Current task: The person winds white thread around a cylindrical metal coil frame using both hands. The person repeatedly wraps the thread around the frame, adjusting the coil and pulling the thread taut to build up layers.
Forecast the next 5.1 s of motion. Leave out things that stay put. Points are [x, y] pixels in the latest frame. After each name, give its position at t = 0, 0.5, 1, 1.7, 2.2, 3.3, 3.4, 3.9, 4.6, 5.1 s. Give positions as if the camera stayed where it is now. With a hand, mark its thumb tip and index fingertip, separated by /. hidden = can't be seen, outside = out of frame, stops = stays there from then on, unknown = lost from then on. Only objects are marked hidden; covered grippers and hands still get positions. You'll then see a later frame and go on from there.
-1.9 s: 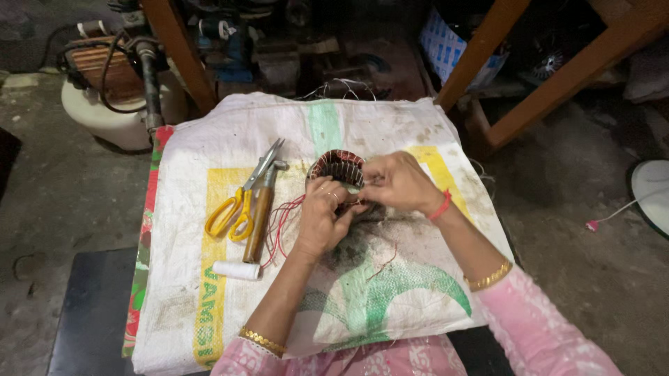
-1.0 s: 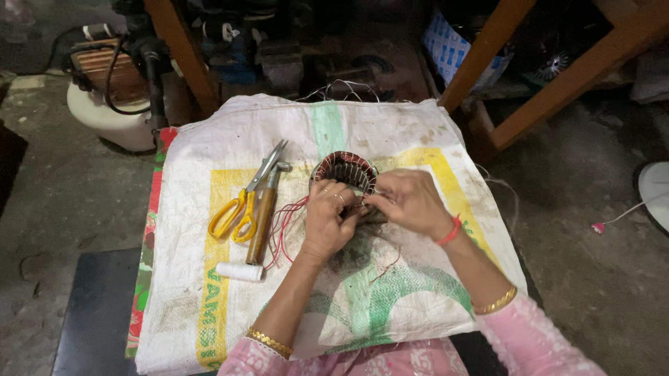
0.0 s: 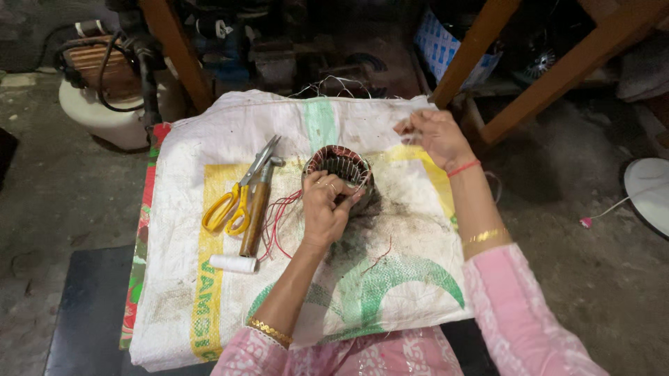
length of white thread: [382, 159] [367, 177] [367, 183] stops
thin copper wire needle: [380, 257] [380, 257] [385, 259] [391, 261] [385, 246] [364, 235] [363, 232] [363, 228] stops
right hand: [413, 118]/[409, 126] [399, 148]/[408, 124] [354, 286]/[369, 256] [384, 265]/[398, 261] [384, 250]/[397, 257] [392, 258]/[371, 238] [391, 257]/[371, 234] [391, 256]/[371, 232] [385, 250]/[373, 226] [392, 253]/[376, 233]

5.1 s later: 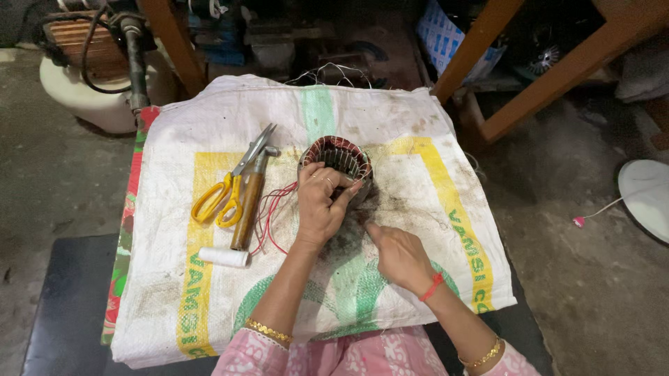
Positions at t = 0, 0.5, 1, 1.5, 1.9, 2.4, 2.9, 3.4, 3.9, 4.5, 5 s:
length of white thread: [367, 175] [367, 179] [368, 178] [370, 177] [370, 176] [371, 179] [369, 181] [370, 182] [369, 179] [366, 183] [373, 202]
thin copper wire needle: [363, 218] [369, 212] [381, 209] [384, 205] [385, 197] [380, 191] [374, 198] [374, 199] [368, 202] [363, 194] [359, 180]
right hand: [389, 247]/[373, 227] [383, 238]/[374, 217] [396, 212]/[396, 212] [394, 209]/[396, 209] [395, 200]/[398, 203] [389, 192]/[392, 192] [382, 202]/[382, 197] [386, 205]/[382, 197] [380, 209]/[375, 200] [367, 197]/[368, 191] [358, 168]/[356, 160]

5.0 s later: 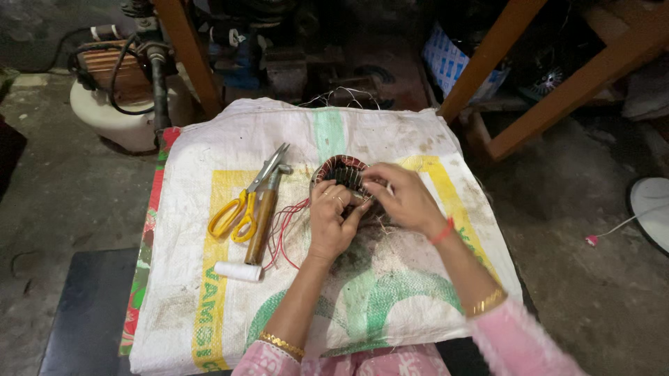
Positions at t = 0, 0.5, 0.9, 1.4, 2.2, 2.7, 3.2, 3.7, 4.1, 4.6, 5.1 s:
length of white thread: [383, 220] [391, 220] [399, 219] [473, 126] [376, 188] [378, 188] [379, 210] [374, 225] [379, 223] [380, 222] [385, 214]
thin copper wire needle: [369, 198] [418, 170] [461, 145] [520, 110] [381, 161] [381, 166] [387, 224] [386, 282] [394, 280] [404, 278] [416, 284]
right hand: [368, 187]/[366, 179] [360, 196]/[356, 190] [346, 179]/[345, 174] [562, 92]/[572, 93] [388, 154]/[391, 150] [385, 158]/[386, 154] [377, 189]/[376, 187] [376, 247]/[376, 242] [369, 271]/[391, 258] [412, 283]/[423, 284] [400, 249]/[413, 244]

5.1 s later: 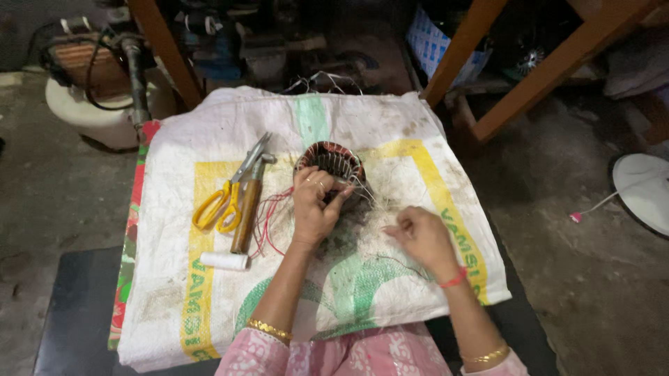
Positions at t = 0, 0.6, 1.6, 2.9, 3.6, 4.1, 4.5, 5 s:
length of white thread: [369, 195] [380, 199] [369, 202] [364, 186] [358, 184] [364, 187] [365, 188] [370, 191]
right hand: [386, 230]/[398, 224] [415, 247]/[427, 246] [408, 254]/[417, 250] [377, 190]/[380, 189] [399, 196]/[408, 177] [377, 191]/[381, 189] [425, 226]/[432, 205] [384, 202]/[386, 204]

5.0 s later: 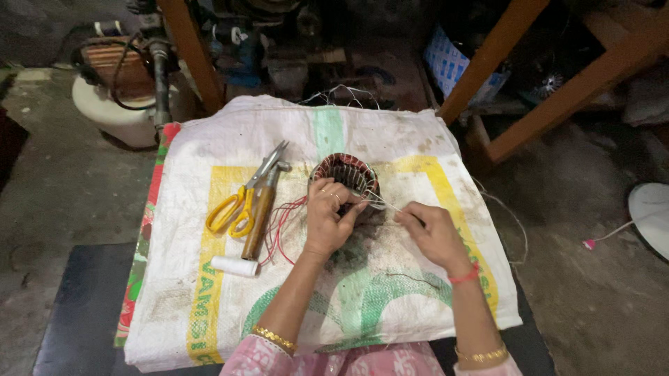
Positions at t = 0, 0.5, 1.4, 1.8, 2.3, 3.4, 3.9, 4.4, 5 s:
length of white thread: [386, 206] [376, 205] [381, 210] [375, 196] [372, 198] [359, 202] [357, 211] [352, 206] [355, 198]
left hand: [364, 204]/[355, 205] [365, 203]/[354, 205] [364, 204]/[354, 204] [364, 205]/[354, 205] [369, 207]/[361, 193] [348, 210]/[353, 198] [350, 216]/[350, 202] [350, 213]/[349, 200] [356, 212]/[343, 208]
right hand: [399, 218]/[400, 220] [418, 250]/[425, 228] [395, 221]/[388, 232] [399, 169]/[393, 184] [384, 181]/[382, 185] [363, 206]/[370, 210] [358, 222]/[362, 227] [353, 210]/[361, 210] [361, 194]/[363, 191]

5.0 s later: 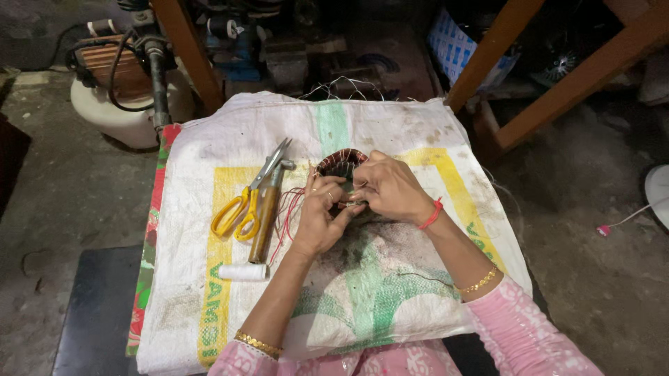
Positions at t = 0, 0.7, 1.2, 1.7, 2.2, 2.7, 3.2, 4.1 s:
length of white thread: [356, 195] [356, 203] [359, 185] [373, 204] [380, 204] [381, 205] [383, 205] [376, 202]
thin copper wire needle: [424, 277] [424, 277] [424, 277] [424, 277] [424, 277] [412, 283] [381, 228] [375, 219]
right hand: [363, 192]/[365, 189] [358, 207]/[376, 213] [356, 190]/[365, 186] [383, 201]/[382, 202] [447, 218]/[448, 205] [413, 272]/[417, 273] [384, 226]/[386, 226] [382, 217]/[383, 216]

